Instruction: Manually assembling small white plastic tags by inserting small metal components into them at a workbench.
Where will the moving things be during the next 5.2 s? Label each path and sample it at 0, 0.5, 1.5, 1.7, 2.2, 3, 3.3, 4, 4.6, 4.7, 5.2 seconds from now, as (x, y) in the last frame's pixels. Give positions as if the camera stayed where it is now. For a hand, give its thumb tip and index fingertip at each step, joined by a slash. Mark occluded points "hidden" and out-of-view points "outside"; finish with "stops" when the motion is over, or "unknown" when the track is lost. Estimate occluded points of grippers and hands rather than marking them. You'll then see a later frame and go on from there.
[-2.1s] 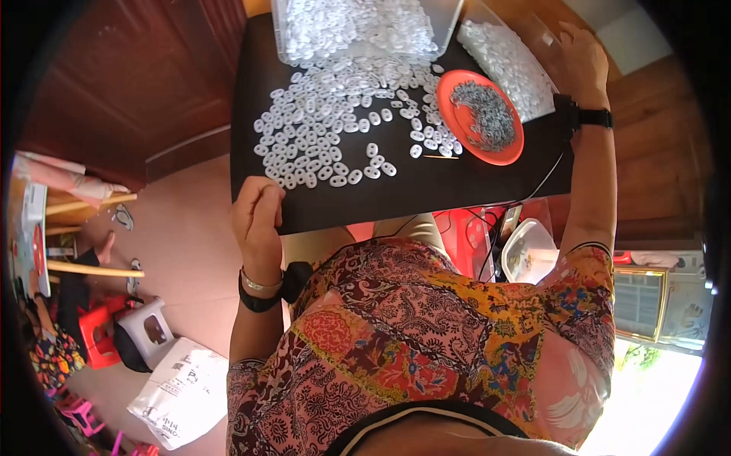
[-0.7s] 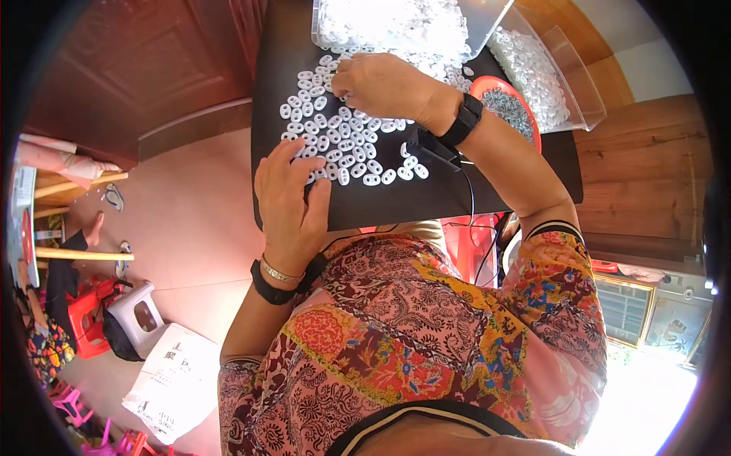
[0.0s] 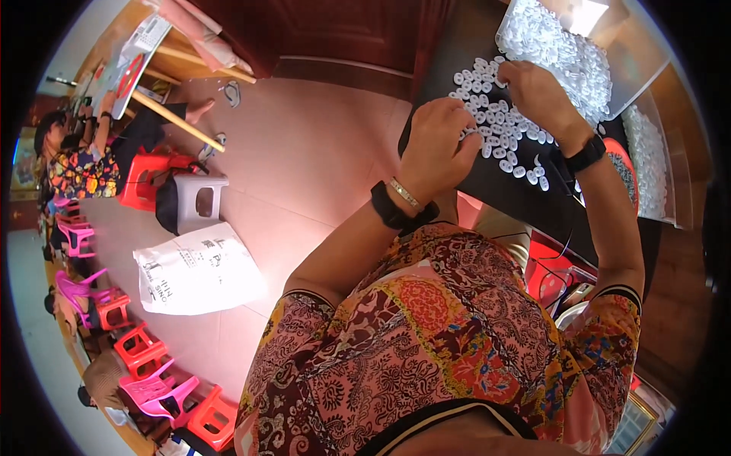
white oval plastic tag base: hidden hidden hidden (531, 200) (525, 193) (529, 184) (545, 190) (547, 197) (543, 196) (543, 198) (537, 201)
small metal spring pin: hidden hidden hidden hidden hidden hidden hidden (556, 194) (552, 193) (550, 193) (538, 191)
left hand: (472, 138)/(469, 127) (524, 183)/(532, 197) (527, 204)/(520, 211) (527, 200)/(521, 206) (525, 190)/(522, 197) (529, 182)/(527, 191) (545, 189)/(537, 197) (547, 195)/(536, 204) (542, 195)/(531, 203) stops
right hand: (514, 81)/(510, 79) (531, 196)/(534, 192) (528, 217)/(541, 206) (542, 217)/(551, 206) (614, 184)/(614, 181) (617, 178)/(618, 176) (612, 182)/(607, 176) (562, 195)/(554, 194) (558, 194)/(551, 195) (555, 195)/(549, 196) (545, 193)/(541, 197)

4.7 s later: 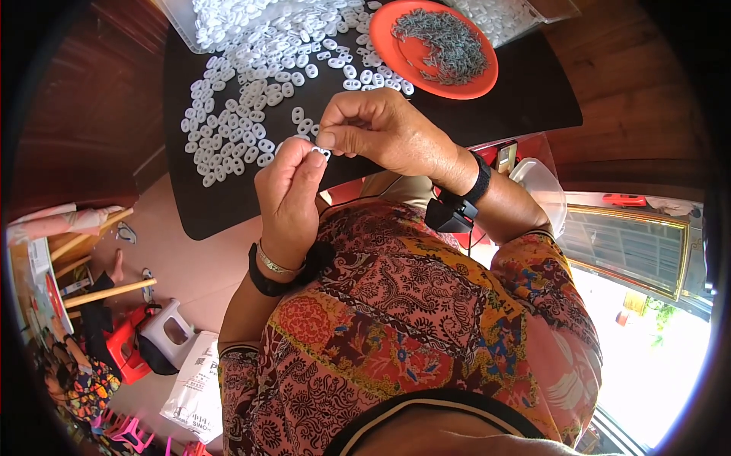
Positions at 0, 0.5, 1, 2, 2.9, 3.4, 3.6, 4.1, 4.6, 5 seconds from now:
white oval plastic tag base: (321, 153) (318, 161) (271, 157) (246, 159) (250, 158) (252, 158) (252, 156) (259, 138) (290, 139) (294, 145)
white oval plastic tag cover: hidden hidden hidden hidden hidden hidden hidden (285, 107) (295, 118) (295, 125)
left hand: (315, 152)/(317, 170) (311, 159)/(314, 172) (266, 160)/(274, 174) (238, 163)/(250, 168) (242, 163)/(253, 165) (244, 161)/(257, 165) (245, 160)/(257, 165) (251, 141)/(264, 150) (284, 141)/(292, 154) (288, 145)/(294, 159)
right hand: (323, 142)/(324, 145) (317, 147)/(321, 152) (337, 108)/(336, 100) (311, 93)/(314, 90) (266, 98)/(265, 92) (271, 99)/(270, 97) (272, 103)/(270, 100) (293, 97)/(284, 96) (307, 116)/(296, 109) (309, 125)/(298, 115)

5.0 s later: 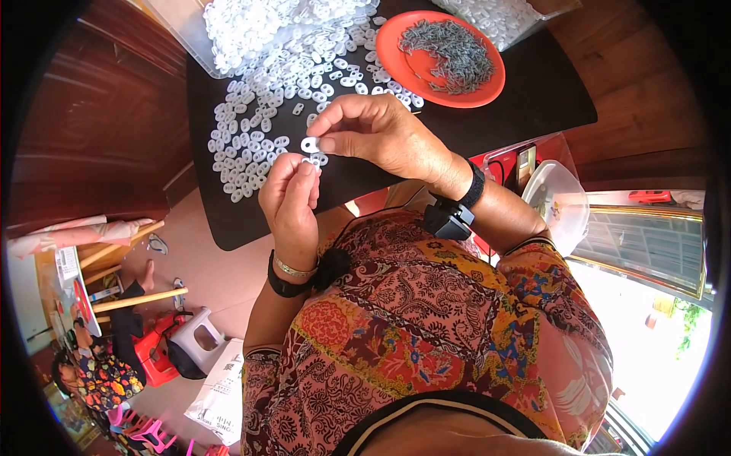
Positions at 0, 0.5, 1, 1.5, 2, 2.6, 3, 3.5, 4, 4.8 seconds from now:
white oval plastic tag base: (312, 163) (301, 162) (313, 164) (312, 167) (316, 168) (315, 161) (324, 170) (328, 172) (331, 177) (363, 112)
white oval plastic tag cover: (311, 145) (314, 162) (316, 140) (317, 146) (316, 153) (314, 153) (325, 160) (328, 163) (332, 172) (364, 109)
left hand: (306, 163)/(313, 176) (288, 162)/(304, 169) (301, 164)/(313, 178) (307, 168)/(312, 183) (311, 169)/(314, 187) (307, 161)/(317, 172) (306, 153)/(326, 172) (311, 154)/(324, 177) (315, 175)/(321, 188) (301, 179)/(318, 194)
right hand: (323, 145)/(313, 135) (326, 170)/(310, 158) (327, 147)/(321, 140) (328, 150)/(321, 144) (326, 157)/(319, 148) (322, 173)/(318, 157) (331, 181)/(324, 160) (328, 187)/(322, 161) (333, 194)/(327, 170) (374, 124)/(375, 101)

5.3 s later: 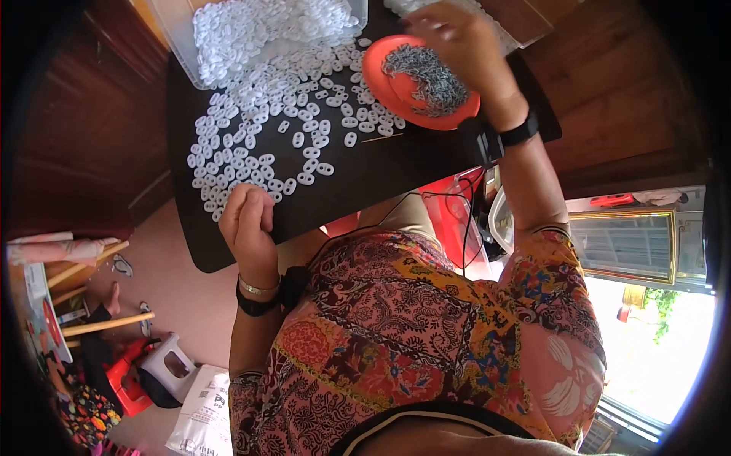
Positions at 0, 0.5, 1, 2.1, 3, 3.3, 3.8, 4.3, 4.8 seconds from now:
white oval plastic tag base: hidden hidden hidden (307, 144) (284, 193) (293, 193) (295, 185) (314, 179) (315, 183)
left hand: (251, 192)/(267, 206) (263, 194)/(275, 207) (265, 194)/(277, 206) (277, 190)/(285, 197) (279, 195)/(285, 207) (287, 193)/(292, 204) (290, 190)/(296, 198) (313, 181)/(314, 193) (314, 184)/(314, 197)
right hand: (418, 32)/(415, 15) (323, 131)/(318, 129) (328, 122)/(315, 124) (317, 146)/(318, 137) (409, 75)/(407, 69) (406, 94)/(407, 92) (406, 82)/(403, 80) (349, 135)/(341, 137) (317, 171)/(319, 175)

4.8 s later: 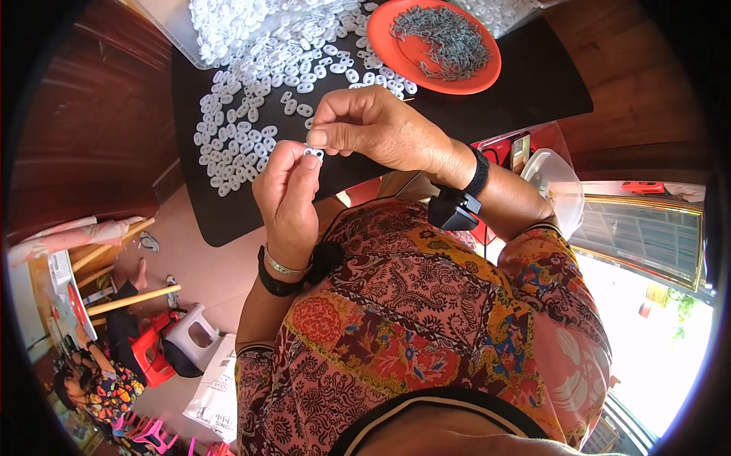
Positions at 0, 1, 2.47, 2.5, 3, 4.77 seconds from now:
white oval plastic tag base: (313, 154) (311, 154) (310, 155) (310, 155) (318, 167) (221, 179)
left hand: (311, 156)/(313, 169) (306, 157)/(311, 172) (305, 158)/(311, 170) (306, 158)/(312, 170) (311, 164)/(317, 177) (216, 185)/(225, 182)
right hand: (311, 142)/(316, 146) (312, 142)/(319, 144) (320, 132)/(311, 130) (319, 135)/(311, 133) (319, 156)/(327, 150) outside

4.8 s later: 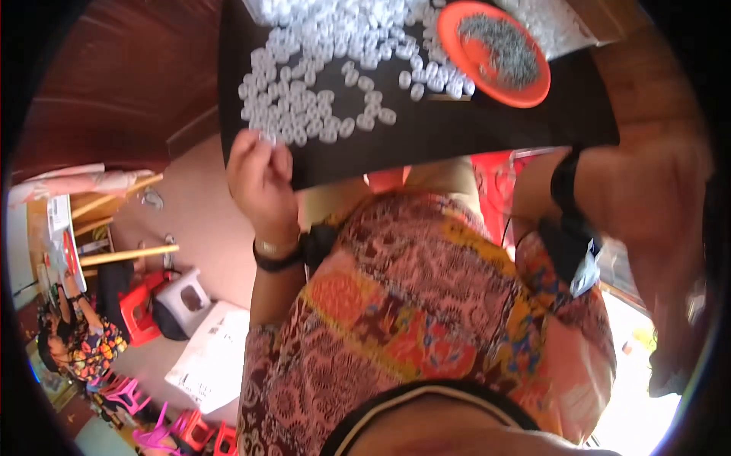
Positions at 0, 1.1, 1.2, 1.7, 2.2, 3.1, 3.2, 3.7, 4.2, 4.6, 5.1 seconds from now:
white oval plastic tag base: (267, 138) (311, 129) (312, 125) (329, 110) (311, 117) (325, 118) (325, 118) (337, 114) (428, 45) (445, 42) (420, 39)
white oval plastic tag cover: hidden (334, 69) (337, 62) (331, 77) (322, 103) (333, 101) (335, 102) (337, 103) (432, 39) (449, 34) (425, 29)
left hand: (262, 143)/(271, 143) (301, 131)/(315, 137) (300, 126)/(315, 132) (319, 111)/(334, 116) (297, 119)/(313, 125) (319, 119)/(323, 134) (319, 118)/(324, 137) (331, 114)/(335, 130) (424, 52)/(421, 72) (442, 44)/(437, 61) (415, 44)/(412, 58)
right hand: (600, 39)/(576, 33) (335, 70)/(328, 65) (338, 62)/(322, 60) (338, 64)/(328, 64) (336, 100)/(328, 99) (344, 101)/(333, 95) (345, 101)/(334, 94) (350, 106)/(341, 99) (442, 58)/(434, 34) (460, 51)/(454, 28) (439, 42)/(434, 23)

